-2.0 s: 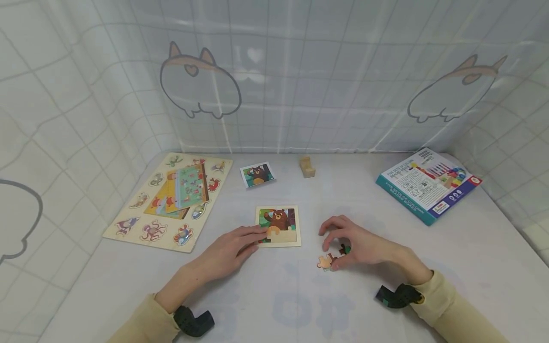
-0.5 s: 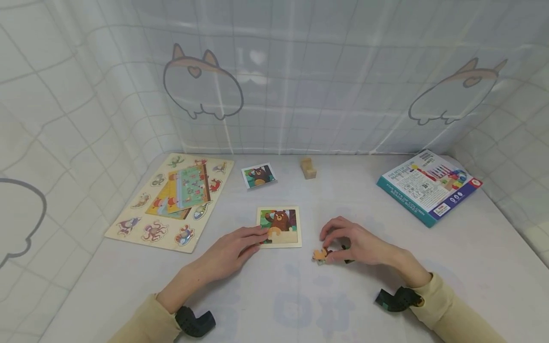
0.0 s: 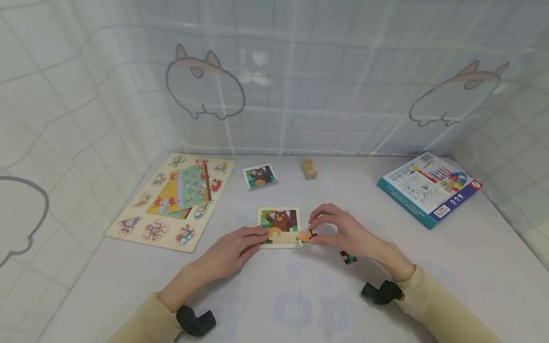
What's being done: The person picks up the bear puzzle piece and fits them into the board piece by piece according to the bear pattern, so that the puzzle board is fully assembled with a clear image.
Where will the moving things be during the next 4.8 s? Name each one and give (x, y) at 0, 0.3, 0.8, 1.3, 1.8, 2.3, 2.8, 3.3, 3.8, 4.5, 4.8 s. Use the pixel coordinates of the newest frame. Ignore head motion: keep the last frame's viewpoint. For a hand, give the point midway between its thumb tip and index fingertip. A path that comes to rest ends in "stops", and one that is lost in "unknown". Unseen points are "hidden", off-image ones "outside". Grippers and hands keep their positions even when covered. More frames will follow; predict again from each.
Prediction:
orange and brown bear puzzle piece: (305, 235) (294, 230) (278, 230) (277, 234) (278, 234) (279, 236) stops
left hand: (256, 246) (257, 245) (257, 245) (256, 245) (257, 244) (258, 246) (258, 248) (265, 247) (266, 249) stops
right hand: (304, 242) (292, 236) (276, 235) (274, 238) (275, 240) (276, 241) (275, 241) (282, 230) stops

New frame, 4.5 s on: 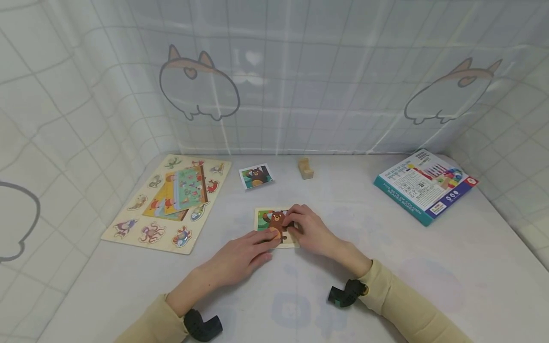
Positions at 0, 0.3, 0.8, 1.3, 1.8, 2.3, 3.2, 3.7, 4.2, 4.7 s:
green and brown corner puzzle piece: hidden hidden (346, 253) (346, 253) (346, 253) (345, 253) (345, 252) (343, 249) (326, 236) (302, 231)
right hand: (279, 229) (281, 228) (318, 230) (342, 241) (343, 250) (343, 257) (343, 258) (342, 254) (325, 241) (299, 235)

